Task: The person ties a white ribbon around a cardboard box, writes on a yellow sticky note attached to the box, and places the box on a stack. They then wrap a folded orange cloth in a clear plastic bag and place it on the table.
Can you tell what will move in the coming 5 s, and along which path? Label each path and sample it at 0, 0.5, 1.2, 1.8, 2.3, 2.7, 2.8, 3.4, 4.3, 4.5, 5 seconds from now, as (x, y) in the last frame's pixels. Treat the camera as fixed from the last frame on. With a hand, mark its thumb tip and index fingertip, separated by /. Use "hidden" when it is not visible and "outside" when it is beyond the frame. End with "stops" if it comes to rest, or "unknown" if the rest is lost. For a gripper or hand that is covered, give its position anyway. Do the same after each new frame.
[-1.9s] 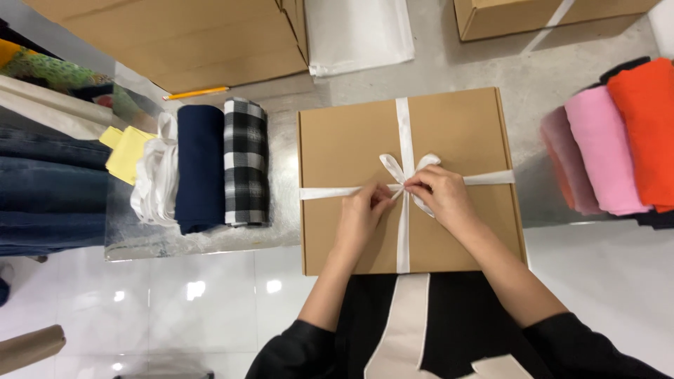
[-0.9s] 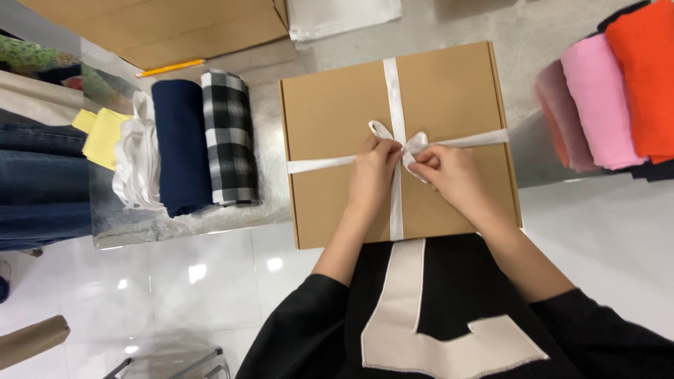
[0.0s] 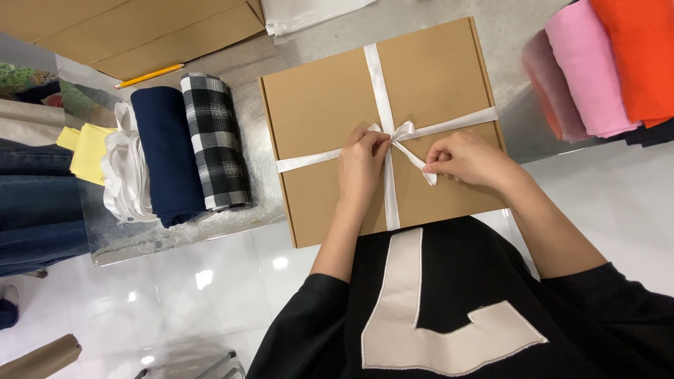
flat brown cardboard box: (386, 137) (386, 137) (386, 137) (386, 137) (386, 137) (385, 135) (387, 136) (377, 76) (385, 82) stops
white ribbon: (392, 139) (390, 140) (388, 138) (392, 146) (391, 137) (396, 82) stops
left hand: (388, 144)/(387, 141) (379, 129)/(373, 125) (377, 140)/(376, 124) (370, 146)/(368, 146) (360, 140)/(349, 130) (283, 161)/(274, 154) (287, 162)/(283, 157) (284, 100)/(261, 92) (167, 148)/(161, 144) (91, 188)/(90, 186) (103, 175)/(104, 178)
right hand: (431, 173)/(433, 174) (403, 155)/(412, 124) (396, 134)/(400, 122) (421, 122)/(419, 121) (420, 114)/(427, 103) (479, 96)/(487, 86) (468, 95)/(476, 84) (451, 22)/(462, 9) (216, 76)/(206, 72) (137, 112)/(127, 111) (112, 173)/(102, 167)

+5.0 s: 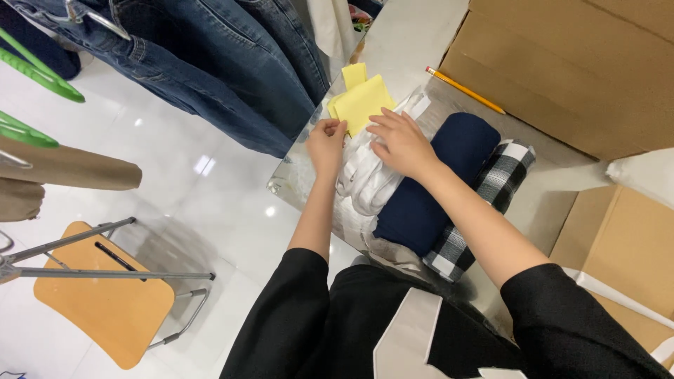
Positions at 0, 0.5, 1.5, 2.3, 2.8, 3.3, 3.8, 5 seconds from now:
yellow sticky note: (363, 104) (362, 106) (484, 133) outside outside outside outside outside
yellow pencil: (465, 91) (465, 91) (499, 112) outside outside outside outside outside
left hand: (343, 123)/(338, 123) (341, 123)/(341, 131) (470, 150)/(464, 154) outside outside outside outside outside
right hand: (373, 146)/(366, 131) (374, 140)/(372, 129) (492, 120)/(488, 116) outside outside outside outside outside

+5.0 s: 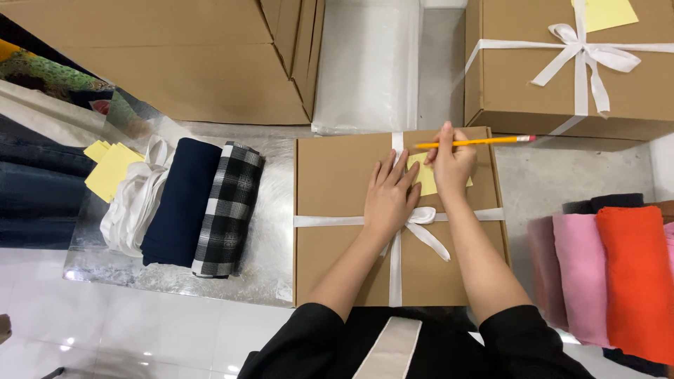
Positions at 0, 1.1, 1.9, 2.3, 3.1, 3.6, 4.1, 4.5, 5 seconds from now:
yellow pencil: (474, 142) (467, 136) (477, 136) (487, 133) (485, 134) (487, 133) (493, 129) stops
right hand: (447, 123)/(433, 142) (436, 127)/(432, 151) (448, 126)/(438, 148) (454, 119)/(443, 142) (451, 123)/(442, 144) (454, 122)/(443, 144) (463, 119)/(451, 143) (458, 120)/(449, 143) (464, 121)/(452, 143)

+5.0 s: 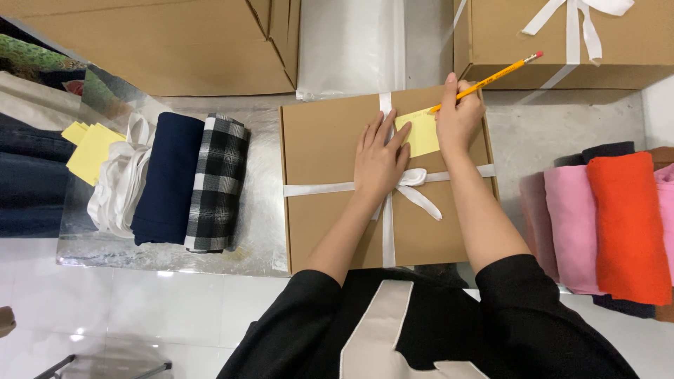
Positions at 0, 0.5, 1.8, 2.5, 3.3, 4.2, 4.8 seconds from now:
yellow pencil: (485, 82) (487, 85) (488, 89) (449, 84) (464, 77) (459, 79) (487, 114)
right hand: (454, 76)/(443, 101) (457, 75)/(445, 99) (454, 75)/(442, 101) (417, 85)/(419, 112) (432, 77)/(426, 105) (428, 83)/(427, 111) (469, 79)/(455, 82)

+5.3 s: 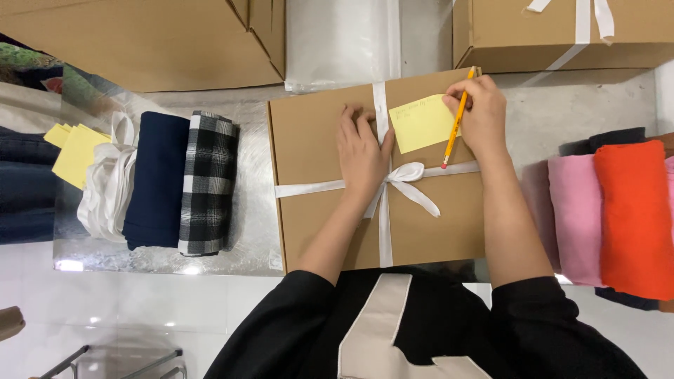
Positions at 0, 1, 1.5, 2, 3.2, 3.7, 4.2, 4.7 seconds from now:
yellow pencil: (458, 118) (458, 120) (445, 121) (443, 98) (462, 89) (455, 99) (470, 107) (452, 118)
left hand: (392, 133)/(372, 119) (384, 127)/(382, 134) (381, 137)/(378, 107) (384, 138)/(384, 110) (399, 145)/(382, 108) (403, 149)/(383, 110) (404, 149)/(383, 110) (384, 128)/(378, 110)
right hand: (443, 97)/(448, 92) (439, 92)/(443, 94) (431, 93)/(437, 96) (416, 99)/(453, 71) (437, 88)/(473, 70) (413, 115)/(469, 70) (443, 119)/(479, 79) (471, 104)/(480, 75)

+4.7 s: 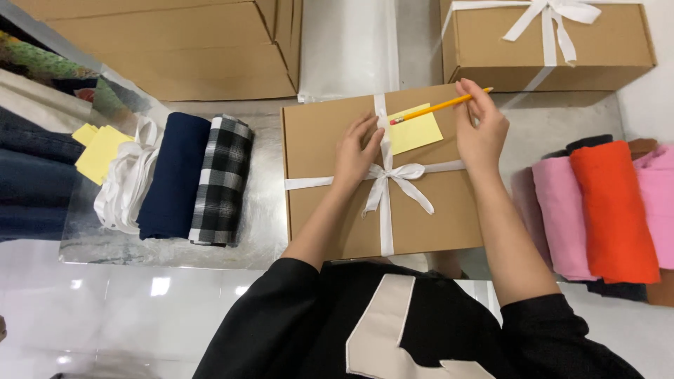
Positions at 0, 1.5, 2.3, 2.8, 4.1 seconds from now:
flat brown cardboard box: (385, 174) (385, 174) (386, 169) (377, 174) outside
yellow pencil: (441, 106) (194, 102) stops
left hand: (384, 131)/(379, 117) (205, 80)/(196, 82) (282, 191)/(284, 181) (270, 177)/(283, 175) outside/(454, 9)
right hand: (458, 107)/(463, 82) (300, 135)/(297, 114) (484, 150)/(501, 132) (478, 208)/(470, 198) outside

